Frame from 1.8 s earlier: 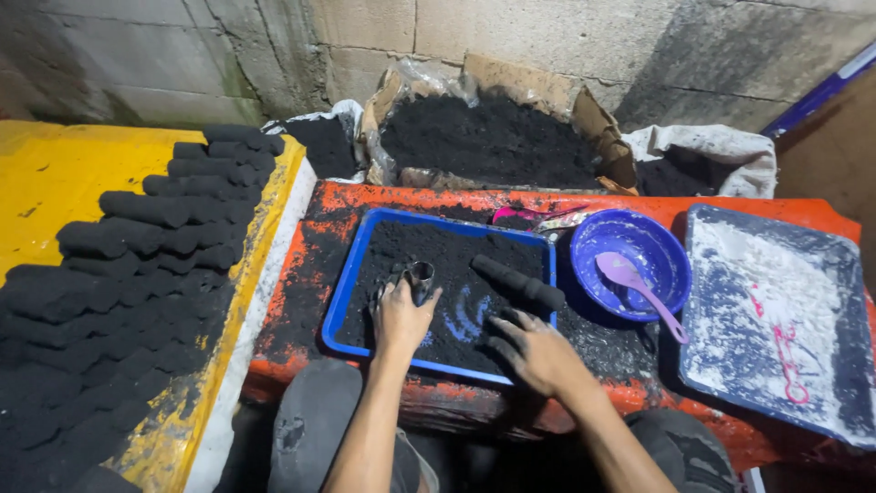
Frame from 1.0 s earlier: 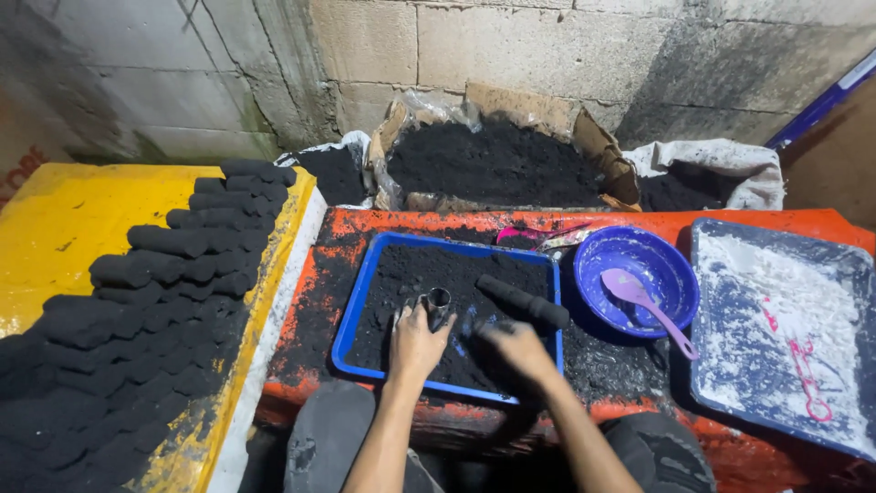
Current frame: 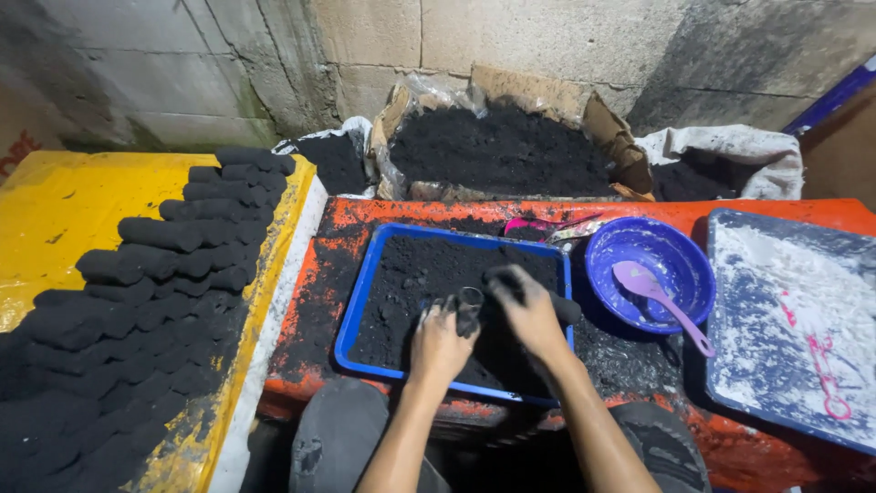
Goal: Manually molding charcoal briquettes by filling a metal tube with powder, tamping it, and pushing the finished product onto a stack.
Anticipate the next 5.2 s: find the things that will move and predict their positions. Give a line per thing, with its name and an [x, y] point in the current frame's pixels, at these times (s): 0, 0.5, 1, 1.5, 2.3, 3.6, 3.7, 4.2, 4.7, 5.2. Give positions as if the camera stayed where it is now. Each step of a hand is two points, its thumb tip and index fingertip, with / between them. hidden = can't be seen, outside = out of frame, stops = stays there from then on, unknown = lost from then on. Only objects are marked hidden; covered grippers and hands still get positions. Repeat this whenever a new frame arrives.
metal tube mold: [468, 307] [445, 305] [451, 306] [469, 321] [447, 305] [464, 322] [465, 319] [469, 323] [466, 322] [478, 327]
black tamping rod: [561, 308] [561, 308] [561, 308] [561, 308] [561, 308] [520, 290] [521, 292] [540, 289] [447, 295] [441, 300]
left hand: [476, 321]/[461, 311] [467, 317]/[446, 309] [467, 317]/[448, 308] [468, 324]/[461, 311] [465, 314]/[444, 306] [479, 326]/[461, 312] [481, 327]/[464, 315] [480, 324]/[469, 315] [476, 333]/[457, 314] [483, 325]/[454, 303]
right hand: [487, 281]/[486, 269] [478, 385]/[480, 367] [486, 313]/[488, 315] [477, 256]/[451, 250] [458, 375]/[467, 357] [541, 321]/[548, 274] [550, 331]/[553, 286] [532, 305]/[535, 261] [496, 287]/[499, 269] [470, 295]/[492, 277]

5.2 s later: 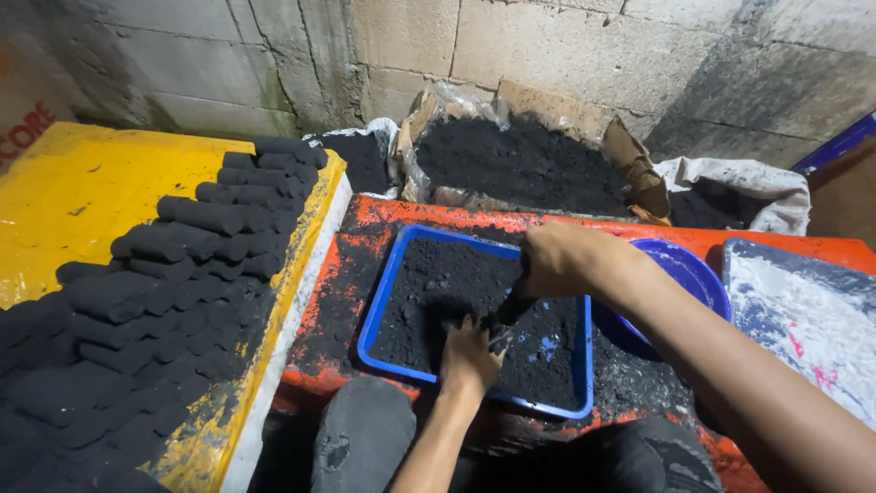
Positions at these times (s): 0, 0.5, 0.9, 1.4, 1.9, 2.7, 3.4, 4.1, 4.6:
metal tube mold: [498, 334] [496, 323] [495, 321] [495, 315] [493, 317] [483, 313] [510, 357] [492, 353] [494, 354]
black tamping rod: [516, 301] [499, 293] [493, 289] [493, 289] [495, 298] [486, 301] [582, 413] [513, 434] [524, 439]
left hand: [505, 333]/[475, 309] [525, 326]/[500, 318] [509, 328]/[500, 333] [508, 316]/[500, 327] [510, 323]/[492, 334] [505, 316]/[493, 335] [496, 333]/[472, 328] [507, 326]/[505, 341] [515, 337]/[503, 346]
right hand: [516, 300]/[535, 285] [500, 295]/[514, 288] [509, 285]/[513, 283] [502, 295]/[516, 283] [511, 302]/[517, 287] [493, 290]/[496, 283] [598, 421]/[602, 385] [508, 475]/[548, 427] [516, 465]/[536, 437]

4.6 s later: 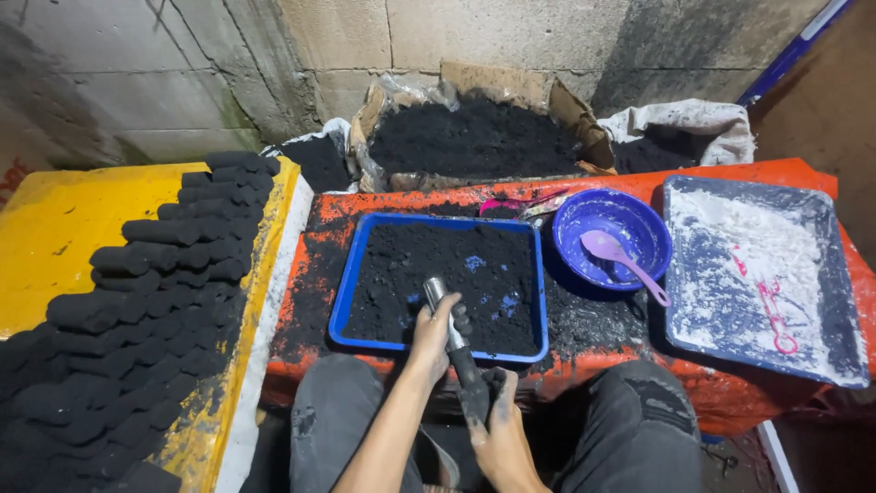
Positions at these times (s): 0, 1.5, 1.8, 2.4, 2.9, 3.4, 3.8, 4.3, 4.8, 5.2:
metal tube mold: [443, 312] [455, 325] [461, 327] [487, 325] [512, 304] [517, 253] [492, 256] stops
black tamping rod: [469, 378] [489, 374] [494, 379] [506, 377] [522, 364] [543, 284] [526, 277] [520, 286] stops
short charcoal briquette: hidden [430, 283] [437, 284] [435, 303] [435, 303] [431, 281] [421, 276] stops
left hand: [460, 294]/[452, 304] [447, 285]/[455, 310] [457, 293]/[463, 307] [488, 304]/[479, 314] [429, 315]/[421, 281] [428, 269]/[430, 259] [418, 261]/[422, 261] [427, 266]/[414, 268] [452, 279]/[420, 257] [430, 275]/[421, 272]
right hand: [467, 401]/[485, 376] [503, 376]/[510, 348] [517, 382]/[519, 358] [530, 360]/[536, 340] [534, 342]/[534, 341] [538, 270]/[542, 272] [515, 272]/[529, 266] [513, 281]/[523, 268] [512, 281]/[519, 268] [508, 285]/[516, 270]

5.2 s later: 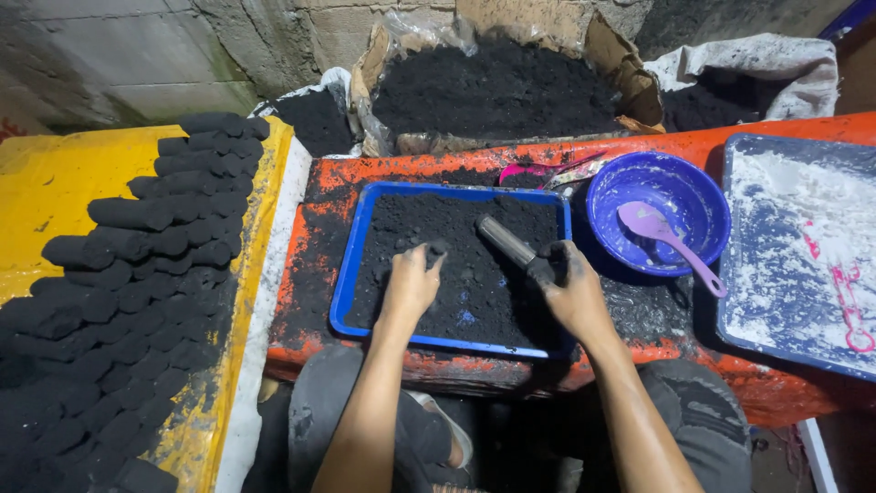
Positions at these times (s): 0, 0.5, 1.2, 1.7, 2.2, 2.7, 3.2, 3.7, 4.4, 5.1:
metal tube mold: [506, 240] [505, 242] [503, 242] [504, 242] [503, 240] [472, 253] [437, 254] [436, 254] [465, 264] [458, 246]
black tamping rod: [542, 273] [540, 275] [537, 275] [536, 275] [536, 270] [529, 263] [520, 261] [520, 259] [532, 264] [555, 243]
left hand: [441, 258]/[431, 253] [454, 271]/[435, 252] [444, 270]/[439, 241] [465, 279]/[464, 258] [476, 251]/[454, 249] [447, 222]/[434, 231] [408, 214]/[394, 238] [404, 216]/[399, 239] [437, 242]/[442, 251] [427, 229]/[414, 245]
right hand: [533, 273]/[542, 254] [533, 276]/[541, 252] [535, 280]/[540, 251] [535, 279]/[537, 254] [528, 274]/[537, 246] [514, 268]/[528, 251] [546, 253]/[561, 252] [548, 242]/[559, 245] [545, 249]/[551, 254] [602, 234]/[614, 217]

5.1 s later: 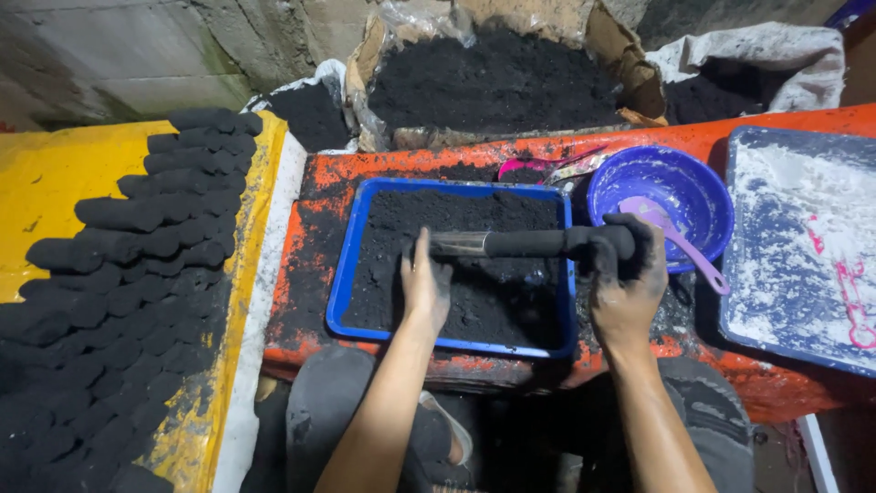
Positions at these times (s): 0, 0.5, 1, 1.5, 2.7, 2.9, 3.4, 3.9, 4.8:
metal tube mold: [456, 244] [467, 237] [481, 247] [467, 241] [417, 221] [410, 221] [389, 220] [395, 217] [400, 219]
black tamping rod: [556, 242] [569, 232] [583, 231] [565, 242] [559, 231] [523, 249] [511, 254] stops
left hand: [424, 227]/[411, 242] [448, 228]/[445, 231] [463, 227]/[468, 240] [451, 227]/[444, 229] [394, 204]/[380, 218] [385, 210]/[382, 217] [360, 208]/[373, 212] [365, 208]/[378, 209] [372, 211]/[384, 213]
right hand: [604, 233]/[616, 215] [625, 223]/[649, 206] [640, 218]/[663, 201] [607, 241]/[641, 222] [586, 253]/[613, 238] [545, 291]/[559, 242] [439, 279]/[432, 220] [457, 254]/[456, 238] [479, 247]/[476, 235]

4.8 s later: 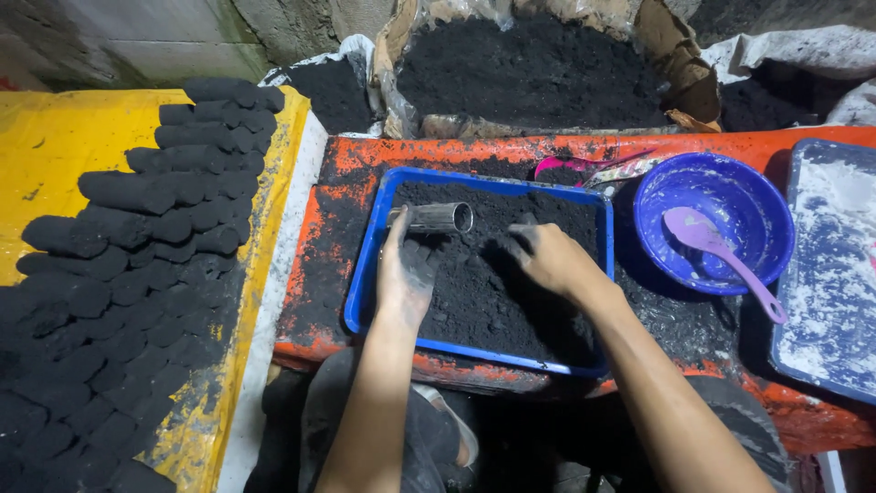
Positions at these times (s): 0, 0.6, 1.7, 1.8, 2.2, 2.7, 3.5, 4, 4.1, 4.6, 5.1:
metal tube mold: [434, 218] [433, 218] [437, 215] [448, 217] [493, 244] [426, 219] stops
left hand: [406, 208]/[416, 209] [405, 206]/[415, 210] [412, 207]/[407, 215] [421, 224]/[406, 232] [511, 285]/[482, 210] [450, 233]/[417, 209] [449, 237]/[413, 210] [449, 235]/[413, 209] [449, 236]/[411, 211] [449, 237]/[413, 213] [448, 235]/[418, 214]
right hand: [516, 254]/[513, 239] [506, 275]/[506, 268] [512, 259]/[510, 211] [491, 266]/[507, 196] [522, 232]/[535, 216] [505, 340]/[509, 325] [451, 310]/[447, 309] [504, 265]/[500, 251] [515, 287]/[501, 236] [471, 297]/[461, 298] [502, 275]/[505, 254]

